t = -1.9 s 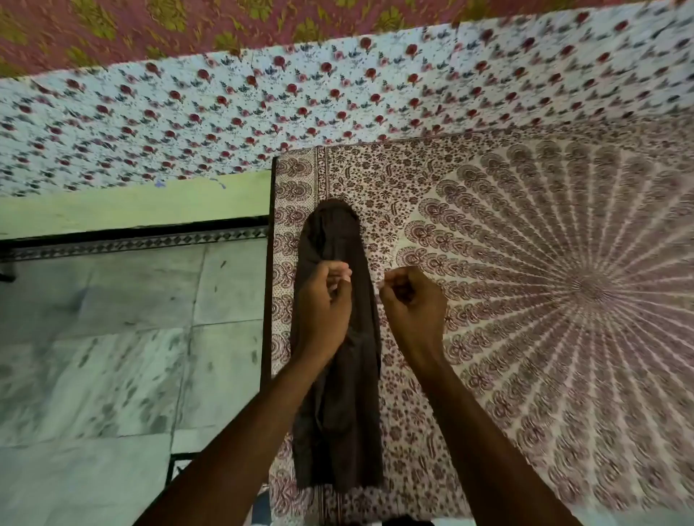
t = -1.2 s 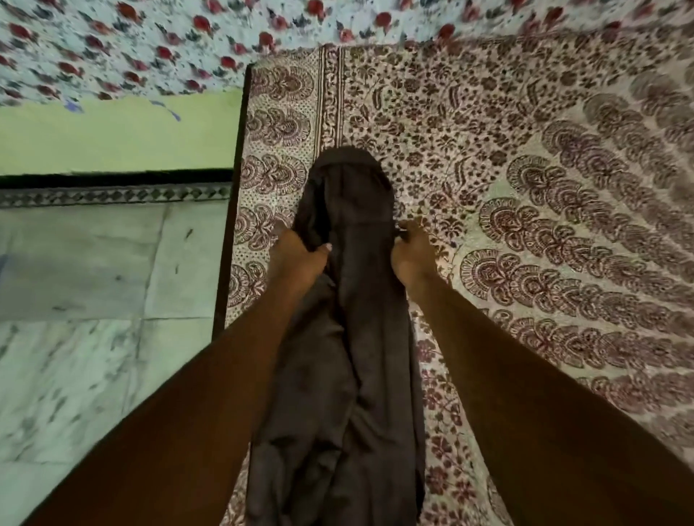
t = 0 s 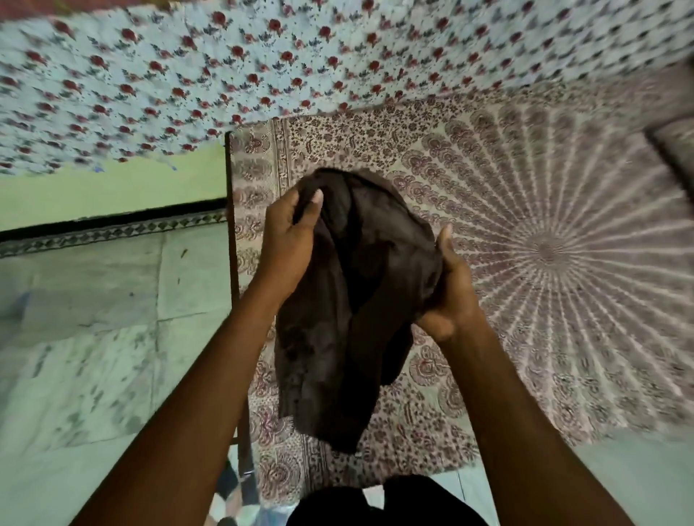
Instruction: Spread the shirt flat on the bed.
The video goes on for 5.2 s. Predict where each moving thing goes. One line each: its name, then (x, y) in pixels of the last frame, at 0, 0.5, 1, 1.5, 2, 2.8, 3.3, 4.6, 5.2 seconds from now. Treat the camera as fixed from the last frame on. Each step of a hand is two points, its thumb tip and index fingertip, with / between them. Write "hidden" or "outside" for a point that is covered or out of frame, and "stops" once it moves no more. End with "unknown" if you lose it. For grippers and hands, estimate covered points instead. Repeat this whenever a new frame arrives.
dark brown long-sleeved shirt: (349, 298) (571, 280) outside outside outside (506, 258) (481, 256) (500, 257) (505, 268)
left hand: (318, 193)/(330, 194) (430, 123)/(425, 113) (635, 27)/(566, 50) (652, 55)/(618, 128) (653, 189)/(633, 217) (433, 170)/(423, 173) (470, 243)/(454, 230) (535, 365)/(524, 326) (484, 364)/(469, 362)
right hand: (436, 228)/(391, 231) (669, 198)/(644, 193) outside outside outside (560, 164)/(553, 164) (527, 223)/(549, 215) (567, 312)/(569, 308) (578, 338)/(600, 335)

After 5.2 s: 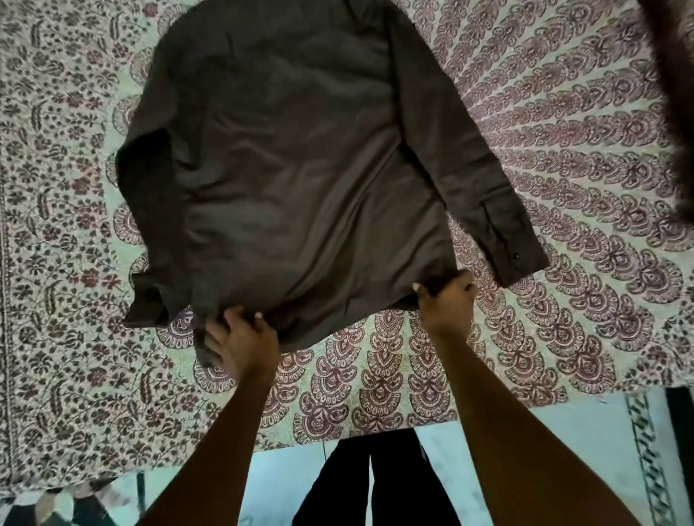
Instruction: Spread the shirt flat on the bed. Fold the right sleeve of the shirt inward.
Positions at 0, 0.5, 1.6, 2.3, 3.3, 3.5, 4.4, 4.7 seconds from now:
dark brown long-sleeved shirt: (304, 168) (301, 187) (303, 200) (303, 210) (305, 192) (307, 196) (359, 151) (386, 129)
left hand: (261, 321)/(244, 317) (206, 327)/(205, 326) (292, 358)/(289, 340) (263, 370)/(248, 366) (303, 344)/(269, 304) (317, 303)/(299, 266) (437, 159)/(416, 151) (445, 127)/(422, 121)
right hand: (419, 284)/(456, 280) (466, 288)/(470, 281) (384, 332)/(388, 336) (436, 319)/(462, 322) (408, 310)/(431, 288) (370, 280)/(371, 249) (566, 149)/(567, 151) (618, 92)/(618, 85)

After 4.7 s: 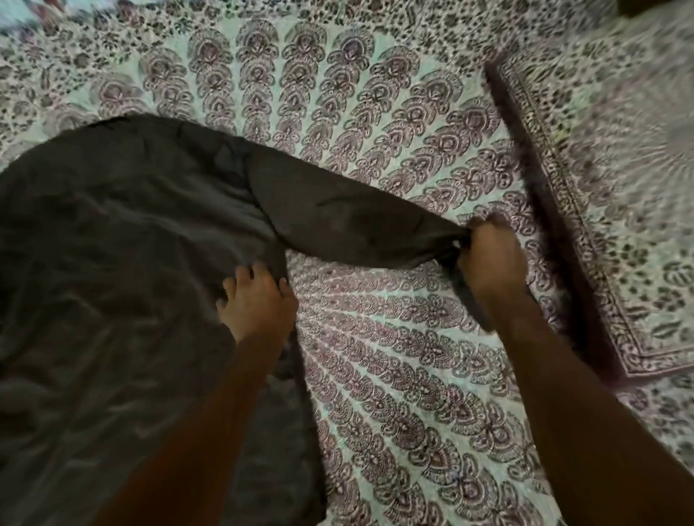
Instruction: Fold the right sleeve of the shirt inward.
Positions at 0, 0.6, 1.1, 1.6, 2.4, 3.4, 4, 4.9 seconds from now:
dark brown long-sleeved shirt: (136, 342) (217, 237) (244, 228) (189, 260) (175, 248) (162, 260) stops
left hand: (281, 284)/(259, 274) (370, 199)/(352, 167) (390, 199)/(362, 164) (342, 190)/(343, 153) (334, 143)/(327, 134) (371, 179)/(360, 155) (332, 201)/(314, 164) (328, 171)/(316, 154)
right hand: (467, 248)/(467, 240) (522, 146)/(530, 126) (549, 133)/(552, 105) (438, 173)/(439, 145) (436, 151)/(450, 139) (430, 188)/(430, 149) (382, 174)/(401, 143) (407, 179)/(432, 157)

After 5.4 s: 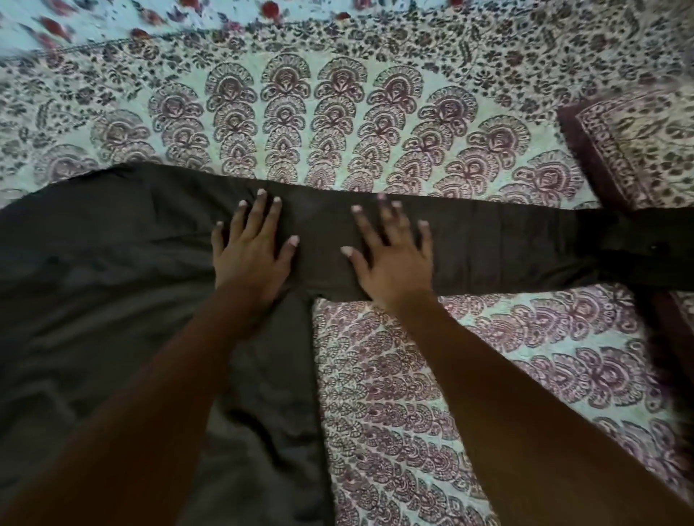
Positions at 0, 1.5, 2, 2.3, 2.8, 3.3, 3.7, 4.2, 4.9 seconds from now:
left hand: (292, 237)/(274, 201) (440, 307)/(448, 266) (399, 316)/(391, 278) (319, 380)/(285, 337) (233, 444)/(216, 407) outside/(221, 467) outside/(195, 515) outside outside
right hand: (349, 248)/(361, 209) (549, 269)/(576, 228) (495, 293)/(515, 255) (331, 330)/(323, 285) (278, 399)/(268, 338) (263, 412)/(261, 356) (282, 502)/(290, 432) outside outside

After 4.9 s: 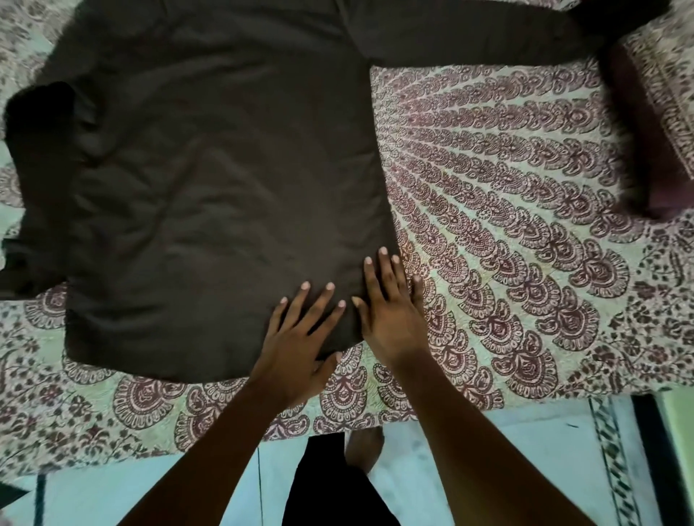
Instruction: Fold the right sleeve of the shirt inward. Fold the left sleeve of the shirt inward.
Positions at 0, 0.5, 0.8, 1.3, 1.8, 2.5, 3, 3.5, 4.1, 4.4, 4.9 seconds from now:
dark brown long-sleeved shirt: (228, 163) (230, 161) (235, 165) (235, 165) (235, 165) (235, 165) (235, 165) (235, 165) (243, 140) (239, 136) (241, 144)
left hand: (337, 352)/(340, 302) (291, 315)/(287, 278) (259, 284)/(260, 254) (222, 305)/(215, 258) (222, 245)/(215, 197) (196, 197)/(188, 168) (212, 135)/(201, 96) (178, 25)/(185, 2) outside outside outside
right hand: (360, 295)/(374, 259) (396, 296)/(406, 293) (359, 276)/(377, 255) (331, 317)/(383, 300) (315, 273)/(352, 249) (307, 211)/(354, 196) (262, 84)/(290, 55) outside outside outside outside

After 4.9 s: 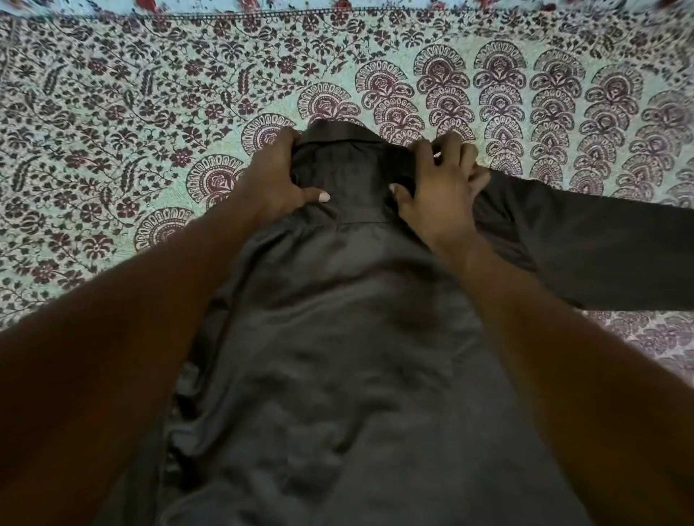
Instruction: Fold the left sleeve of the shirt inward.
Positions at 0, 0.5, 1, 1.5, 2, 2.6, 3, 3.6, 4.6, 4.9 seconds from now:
dark brown long-sleeved shirt: (363, 374) (380, 410) stops
left hand: (330, 198)/(300, 151) (345, 270)/(348, 226) (349, 271)/(345, 217) (351, 345)/(335, 280) (337, 519)/(329, 422) outside outside outside outside outside
right hand: (393, 190)/(420, 158) (375, 254)/(383, 214) (396, 272)/(406, 229) (436, 301)/(462, 259) (383, 442)/(384, 375) outside/(368, 501) outside outside outside outside/(297, 473)

